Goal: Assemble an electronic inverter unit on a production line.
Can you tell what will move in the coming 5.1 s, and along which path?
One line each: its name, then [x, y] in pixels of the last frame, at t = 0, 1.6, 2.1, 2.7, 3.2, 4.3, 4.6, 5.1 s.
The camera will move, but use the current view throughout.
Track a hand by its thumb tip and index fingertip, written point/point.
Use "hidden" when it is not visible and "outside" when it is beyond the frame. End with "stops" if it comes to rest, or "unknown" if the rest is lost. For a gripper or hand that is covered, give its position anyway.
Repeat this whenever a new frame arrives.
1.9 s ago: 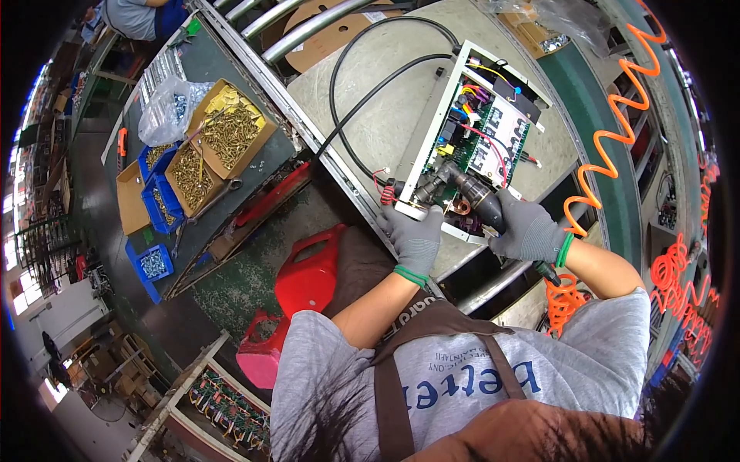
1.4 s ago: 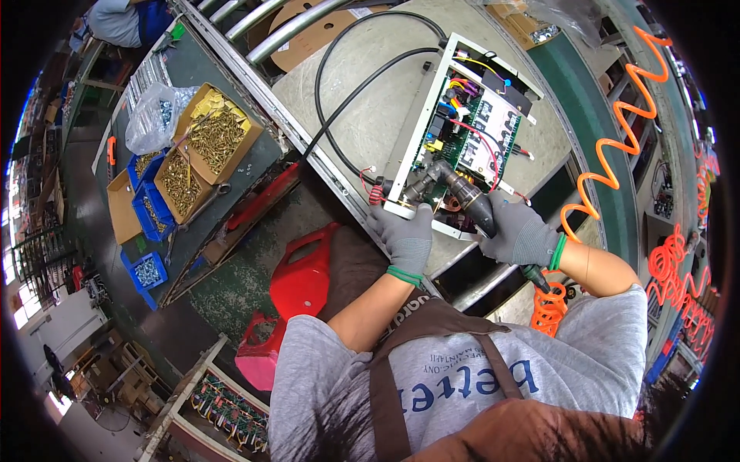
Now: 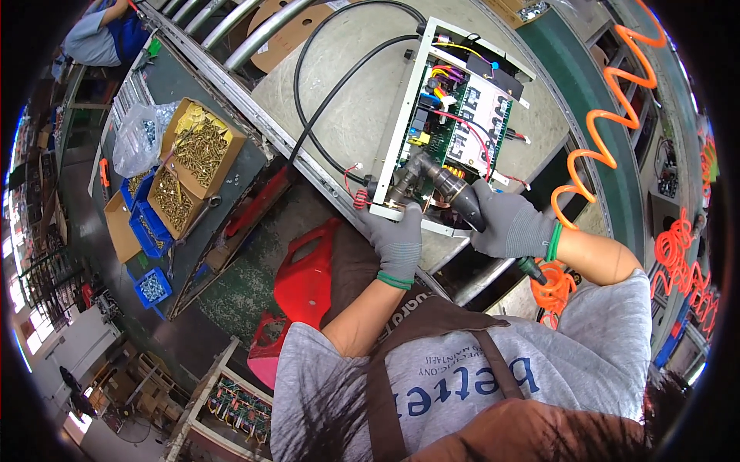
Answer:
black right-angle pneumatic wrench: [460, 196] [457, 202] [518, 365] [243, 215] [261, 156] [254, 166] [279, 170] [266, 166]
pneumatic screwdriver with yellow tape: hidden hidden hidden [507, 328] [495, 341] hidden hidden hidden
silver combination wrench: [197, 219] [197, 219] [197, 219] [197, 219] [197, 219] [197, 219] [197, 219] [214, 213]
left hand: [413, 204]/[363, 193] [416, 209]/[363, 199] [478, 293]/[475, 238] [255, 217]/[244, 199] [275, 156]/[266, 141] [288, 170]/[279, 162] [310, 172]/[301, 159] [228, 198]/[221, 191]
right hand: [481, 236]/[487, 203] [472, 237]/[476, 196] [514, 267]/[503, 251] [508, 330]/[515, 323] [490, 340]/[499, 336] [330, 191]/[321, 172] [339, 211]/[327, 183] [334, 259]/[326, 241]

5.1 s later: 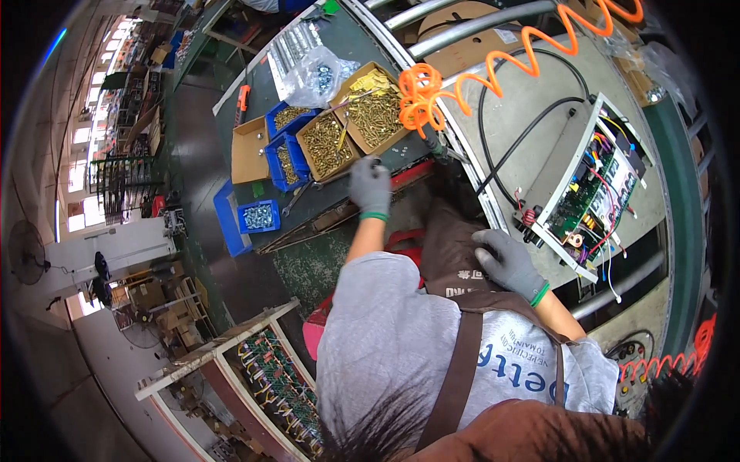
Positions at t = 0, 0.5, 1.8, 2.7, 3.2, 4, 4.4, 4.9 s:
open inverter unit with circuit boards: [587, 188] [587, 188] [587, 188] [587, 188] [589, 193] [602, 193] [605, 201] [605, 201]
silver combination wrench: [368, 176] [413, 212] [594, 271] [585, 260] [598, 286] [620, 291] [582, 315] [541, 292]
left hand: [381, 169]/[375, 159] [403, 191]/[405, 187] [545, 239]/[534, 188] [541, 242]/[536, 194] [552, 201]/[537, 193] [559, 223]/[561, 227] [459, 209]/[461, 197] [444, 287]/[445, 275]
right hand: [480, 253]/[477, 236] [487, 265]/[485, 241] [573, 255]/[563, 246] [563, 256]/[562, 253] [584, 275]/[590, 274] [608, 280]/[612, 277] [566, 322]/[573, 310] [539, 303]/[541, 294]

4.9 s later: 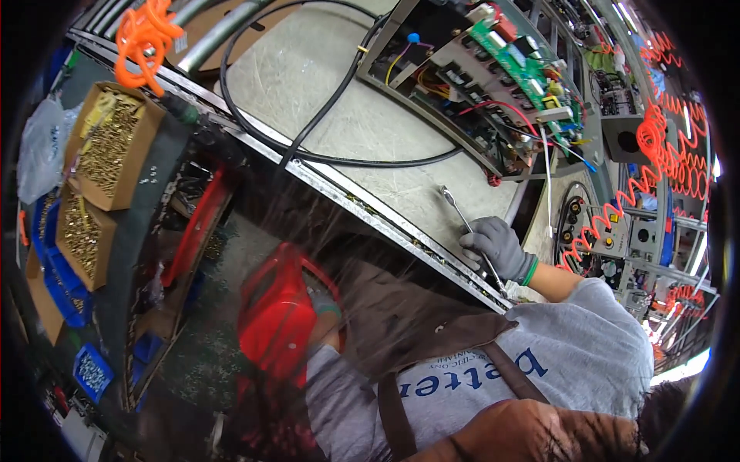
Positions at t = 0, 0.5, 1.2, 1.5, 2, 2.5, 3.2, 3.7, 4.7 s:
pneumatic screwdriver with yellow tape: hidden hidden [533, 310] [533, 310] [533, 310] [534, 308] [536, 305] [442, 272] [412, 251]
silver combination wrench: [472, 237] [453, 222] [456, 215] [466, 277] [483, 296] [348, 278] [112, 233] [115, 249] [133, 235]
black power cable: [298, 141] [298, 141] [291, 136] [349, 154] [386, 163] [329, 71] stops
left hand: [336, 301]/[328, 289] [309, 262]/[298, 254] [280, 175]/[283, 177] [339, 46]/[354, 37] [429, 252]/[425, 259] [354, 237]/[364, 234] [145, 196]/[126, 191] [136, 208]/[125, 200] [119, 140]/[120, 113]
right hand: [470, 250]/[468, 239] [453, 231]/[452, 222] [447, 229]/[443, 218] [455, 274]/[462, 266] [464, 294]/[472, 291] [528, 301]/[538, 284] [533, 320]/[543, 310] [462, 310]/[467, 283] [410, 289]/[411, 258]

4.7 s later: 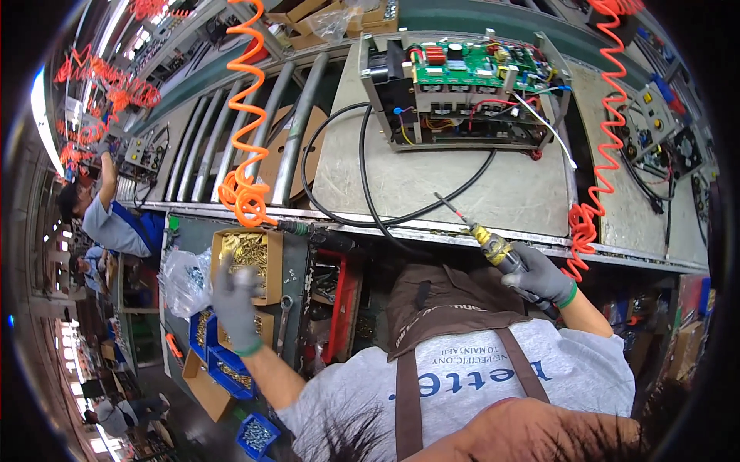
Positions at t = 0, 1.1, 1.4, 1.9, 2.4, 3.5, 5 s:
pneumatic screwdriver with yellow tape: [499, 253] [479, 256] [477, 245] [483, 238] [470, 233] [435, 221] [416, 218]
left hand: [253, 269]/[244, 254] [415, 185]/[420, 194] [418, 168]/[419, 171] [410, 144]/[412, 146] [410, 146]/[411, 152] [414, 144]/[413, 137] [415, 31]/[408, 30]
right hand: [506, 282]/[499, 259] [487, 288]/[485, 264] [480, 274]/[482, 252] [483, 261]/[481, 250] [472, 255]/[470, 247] [439, 217]/[426, 230] [410, 222]/[405, 236]

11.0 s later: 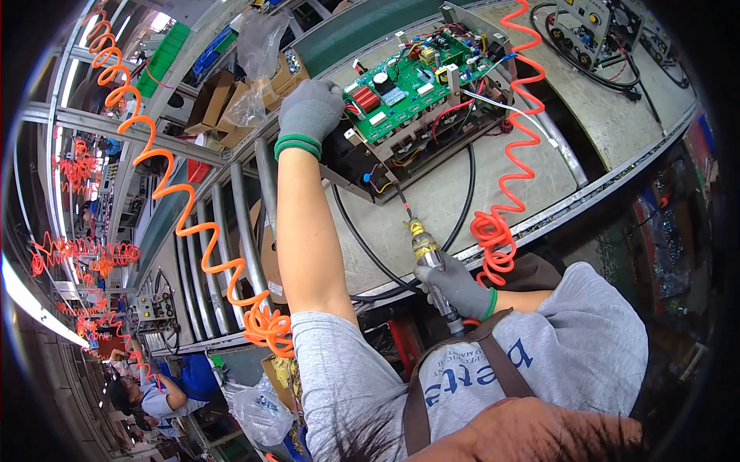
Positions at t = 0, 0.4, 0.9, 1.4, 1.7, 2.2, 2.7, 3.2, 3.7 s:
pneumatic screwdriver with yellow tape: [425, 252] [425, 252] [426, 251] [427, 251] [426, 249] [426, 253] [428, 250] [447, 251] [608, 167]
right hand: [418, 270]/[424, 271] [417, 271]/[423, 269] [416, 270]/[423, 269] [414, 271]/[422, 271] [412, 268]/[419, 266] [415, 272]/[418, 271] [417, 270]/[422, 272] [441, 272]/[443, 271] [616, 185]/[615, 159]

